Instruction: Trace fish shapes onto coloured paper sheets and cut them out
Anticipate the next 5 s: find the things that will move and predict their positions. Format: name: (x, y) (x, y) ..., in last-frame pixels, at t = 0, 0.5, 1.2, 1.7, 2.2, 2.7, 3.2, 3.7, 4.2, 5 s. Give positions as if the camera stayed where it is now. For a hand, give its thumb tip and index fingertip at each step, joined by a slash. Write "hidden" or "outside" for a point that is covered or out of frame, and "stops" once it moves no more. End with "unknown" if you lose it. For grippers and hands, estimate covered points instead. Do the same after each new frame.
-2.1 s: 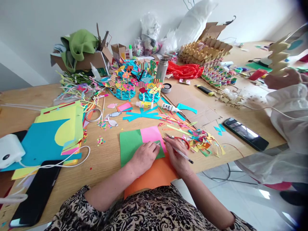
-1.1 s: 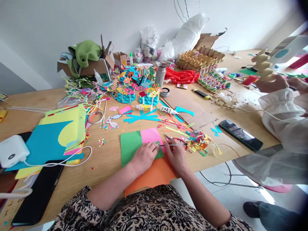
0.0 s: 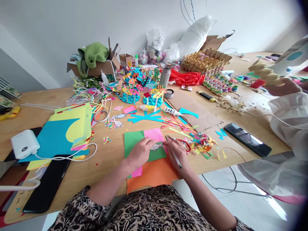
pen: (175, 158) (166, 151) (163, 146) (165, 146) (155, 126) (155, 120) (156, 115) (154, 124) (152, 131) (157, 131)
paper fish template: (156, 146) (154, 147) (153, 146) (155, 147) (137, 124) (115, 108) stops
green paper sheet: (135, 142) (138, 144) (139, 144) (139, 144) (141, 145) (137, 144) (141, 146) (141, 145) (141, 146) (141, 141)
left hand: (149, 145)/(157, 142) (138, 156)/(145, 151) (138, 158)/(145, 155) (138, 158)/(145, 155) (140, 160)/(145, 155) (143, 158)/(145, 154) (138, 159)/(145, 154) (146, 162)/(146, 155) (148, 162)/(146, 162) (150, 157)/(146, 157)
right hand: (167, 145)/(162, 143) (158, 147)/(154, 146) (155, 147)/(152, 143) (156, 146)/(156, 146) (138, 122)/(139, 124) (115, 107)/(115, 104) (144, 114)/(143, 112) (155, 128)/(152, 128) (150, 126)/(147, 126) (153, 126)/(147, 125)

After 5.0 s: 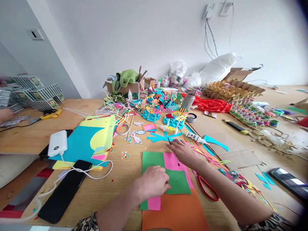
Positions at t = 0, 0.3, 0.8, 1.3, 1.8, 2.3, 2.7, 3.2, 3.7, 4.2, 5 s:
right hand: (175, 150)/(167, 147) (176, 149)/(166, 145) (151, 128)/(148, 125) (151, 128)/(150, 125) (151, 121)/(151, 120) (151, 123)/(150, 124) (151, 132)/(150, 126) (150, 133)/(151, 126) (151, 133)/(150, 127) (151, 129)/(150, 125) (151, 127)/(148, 121)

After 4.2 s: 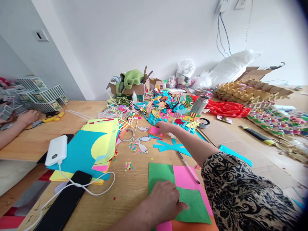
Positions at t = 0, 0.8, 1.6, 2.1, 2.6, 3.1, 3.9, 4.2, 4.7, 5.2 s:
green paper sheet: (167, 178) (167, 178) (174, 190) (172, 189) (169, 187) (188, 212) (173, 206) (154, 137) (141, 140) (149, 143)
red-handled scissors: hidden hidden (233, 212) (240, 216) outside outside outside (212, 195) (183, 185) (182, 186)
left hand: (188, 211)/(175, 203) (188, 210)/(175, 202) (180, 223)/(177, 214) (180, 225)/(177, 220) (174, 215)/(177, 219) (173, 227)/(182, 223) (163, 183)/(170, 181) (150, 144)/(150, 137) (138, 142)/(139, 137) (144, 144)/(147, 139)
right hand: (158, 136)/(156, 131) (158, 134)/(154, 126) (236, 216)/(223, 201) (256, 229)/(235, 209) (242, 225)/(238, 218) (234, 219)/(221, 228) (210, 225)/(213, 223) (193, 179)/(193, 182) (169, 180)/(178, 182) (168, 183)/(178, 185)

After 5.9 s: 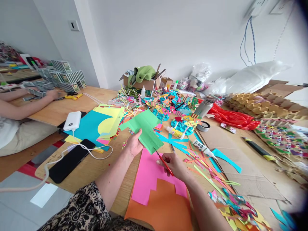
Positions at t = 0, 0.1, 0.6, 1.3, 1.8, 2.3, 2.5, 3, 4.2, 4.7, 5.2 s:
green paper sheet: (146, 129) (146, 129) (147, 131) (149, 130) (150, 131) (152, 130) (152, 130) (153, 129) (155, 130) stops
left hand: (142, 129)/(146, 127) (143, 129)/(146, 127) (144, 130)/(147, 129) (146, 131)/(148, 130) (147, 132)/(150, 129) (149, 133)/(151, 131) (148, 133)/(151, 131) (154, 138)/(154, 134) (156, 140)/(157, 137) stops

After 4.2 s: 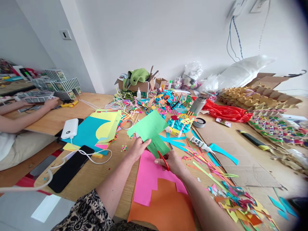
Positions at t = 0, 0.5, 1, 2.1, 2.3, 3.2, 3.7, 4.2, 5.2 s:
green paper sheet: (152, 130) (151, 131) (152, 132) (143, 132) (143, 138) (151, 135) (153, 136) stops
red-handled scissors: (163, 159) (163, 159) (163, 159) (169, 162) (176, 161) (175, 153) (173, 151) stops
left hand: (153, 140)/(154, 137) (153, 140)/(154, 137) (154, 142)/(154, 138) (140, 132)/(138, 130) (140, 134)/(140, 131) (145, 135)/(145, 133) (148, 136)/(147, 133) stops
right hand: (152, 162)/(162, 167) (153, 164)/(159, 165) (153, 166)/(159, 165) (165, 168)/(166, 168) (171, 166)/(174, 165) (172, 160)/(171, 158) (169, 157)/(170, 157) (167, 155)/(169, 156) (165, 153)/(173, 156)

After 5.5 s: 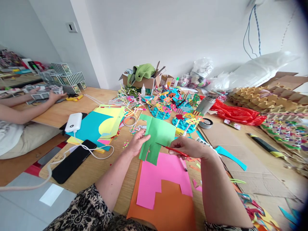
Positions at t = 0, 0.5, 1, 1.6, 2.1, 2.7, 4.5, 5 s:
green paper sheet: (157, 135) (158, 136) (158, 136) (158, 136) (157, 135) (149, 125) (138, 116) (141, 117)
red-handled scissors: (175, 151) (173, 152) (173, 152) (171, 152) (171, 152) (178, 172) (170, 187) (170, 187)
small green paper cutout: hidden hidden hidden hidden hidden hidden (165, 130) (159, 121)
left hand: (152, 136)/(151, 133) (153, 137)/(153, 134) (153, 137)/(153, 134) (154, 138)/(155, 134) (154, 138)/(154, 134) (144, 129)/(143, 126) (133, 125)/(134, 123) (133, 126)/(134, 124)
right hand: (167, 153)/(177, 156) (166, 154)/(177, 156) (166, 155)/(178, 155) (164, 154)/(174, 157) (165, 153)/(174, 157) (177, 172)/(180, 173) (165, 129)/(169, 130) (156, 119)/(156, 120)

